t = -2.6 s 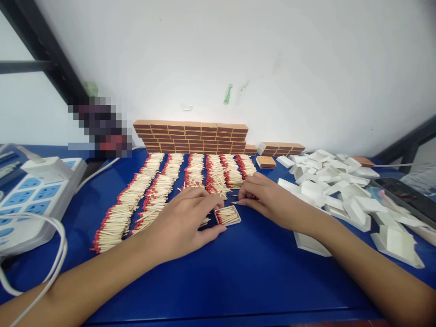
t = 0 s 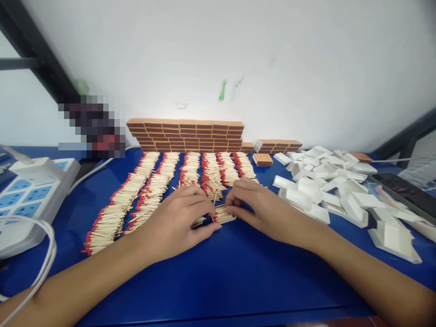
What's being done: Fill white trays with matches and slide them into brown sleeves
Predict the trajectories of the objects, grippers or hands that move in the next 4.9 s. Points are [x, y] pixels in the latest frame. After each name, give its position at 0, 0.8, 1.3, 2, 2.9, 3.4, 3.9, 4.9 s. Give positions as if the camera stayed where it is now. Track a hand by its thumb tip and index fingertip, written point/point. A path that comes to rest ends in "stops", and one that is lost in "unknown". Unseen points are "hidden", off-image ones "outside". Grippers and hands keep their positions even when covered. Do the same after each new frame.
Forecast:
white tray filled with matches: [224, 215] [224, 214] [224, 213] [225, 217] [214, 189] stops
brown matchbox sleeve: [263, 158] [263, 158] [263, 158] [263, 162] [239, 189] [238, 187] [239, 185] [237, 182]
left hand: [220, 223]/[216, 220] [220, 223]/[219, 216] [220, 224]/[220, 219] [221, 225]/[223, 208] [211, 201]/[213, 186] [208, 203]/[223, 192] [208, 201]/[228, 192] [206, 201]/[225, 192]
right hand: [226, 209]/[231, 212] [229, 206]/[228, 210] [240, 187]/[244, 192] [260, 166]/[264, 160] [239, 204]/[233, 183] [239, 200]/[231, 181] [240, 197]/[230, 177] [238, 197]/[229, 174]

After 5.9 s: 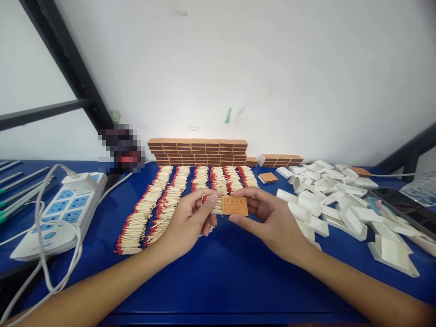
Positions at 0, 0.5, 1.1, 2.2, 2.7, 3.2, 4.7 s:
brown matchbox sleeve: [234, 205] [233, 209] [233, 210] [234, 227] [279, 161] [267, 168] [273, 152]
left hand: [221, 193]/[223, 201] [218, 194]/[221, 199] [223, 202]/[221, 199] [240, 233]/[242, 206] [238, 231]/[239, 212] [242, 252]/[232, 249] [242, 257]/[224, 259]
right hand: [231, 219]/[233, 197] [229, 220]/[232, 199] [228, 221]/[234, 201] [225, 236]/[220, 202] [269, 165]/[271, 154] [259, 173]/[259, 161] [267, 155]/[267, 153]

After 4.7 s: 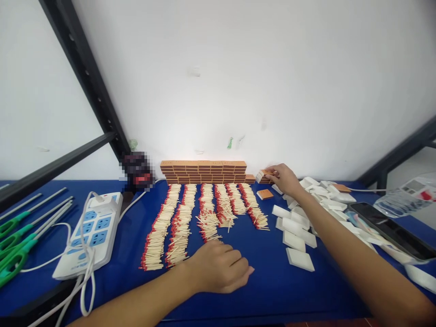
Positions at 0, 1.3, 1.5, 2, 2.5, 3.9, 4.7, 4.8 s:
white cardboard tray: [281, 212] [281, 212] [281, 210] [267, 202] [250, 245] [230, 228] [236, 241] [237, 245]
red-tipped match: hidden hidden hidden hidden hidden [249, 208] [239, 213] [238, 216]
left hand: [252, 271]/[237, 273] [222, 222]/[226, 217] [219, 219]/[222, 212] [222, 221]/[225, 216] [239, 258]/[246, 243] [228, 233]/[227, 216] [239, 244]/[234, 235] [237, 235]/[232, 230]
right hand: [265, 174]/[265, 172] [273, 206]/[281, 205] [274, 209]/[282, 211] [264, 206]/[269, 200] [249, 208]/[251, 209] [251, 202]/[252, 206] [245, 218]/[248, 225] [245, 219]/[247, 225]

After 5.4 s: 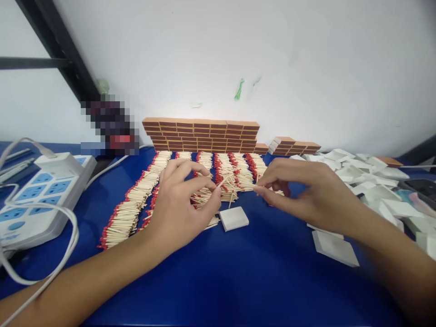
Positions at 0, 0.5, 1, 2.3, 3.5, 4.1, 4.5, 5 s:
white cardboard tray: [234, 218] [234, 218] [237, 218] [235, 219] [225, 179] [220, 173] [222, 184] [230, 193]
red-tipped match: [248, 186] [238, 217] [253, 199] [233, 215] hidden hidden hidden hidden
red-tipped match: hidden hidden hidden hidden hidden [237, 211] [239, 211] [245, 186]
left hand: [216, 186]/[218, 193] [226, 199]/[228, 204] [232, 213]/[230, 220] [235, 230]/[227, 216] [222, 185]/[212, 174] [219, 181]/[209, 172] [221, 190]/[213, 177] [231, 209]/[222, 189]
right hand: [255, 190]/[258, 198] [248, 211]/[246, 214] [254, 186]/[251, 196] [240, 209]/[246, 213] [228, 200]/[246, 207] [240, 204]/[238, 207] [243, 207]/[252, 214] [243, 193]/[244, 192]

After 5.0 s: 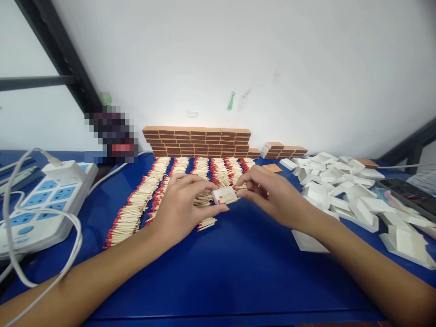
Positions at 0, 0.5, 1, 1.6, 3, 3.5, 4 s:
white cardboard tray: [225, 195] [225, 196] [228, 206] [218, 189] [229, 204] [220, 188] [223, 192]
red-tipped match: [238, 188] [227, 195] hidden hidden hidden hidden hidden
left hand: [227, 210]/[217, 192] [228, 211]/[216, 192] [231, 222]/[222, 200] [218, 195]/[209, 184] [232, 215]/[222, 197] [222, 197]/[211, 187] [224, 202]/[215, 189]
right hand: [237, 195]/[237, 194] [236, 195]/[237, 199] [234, 202]/[233, 207] [246, 190]/[249, 191] [240, 202]/[240, 206] [246, 185]/[250, 189] [243, 191]/[243, 195]

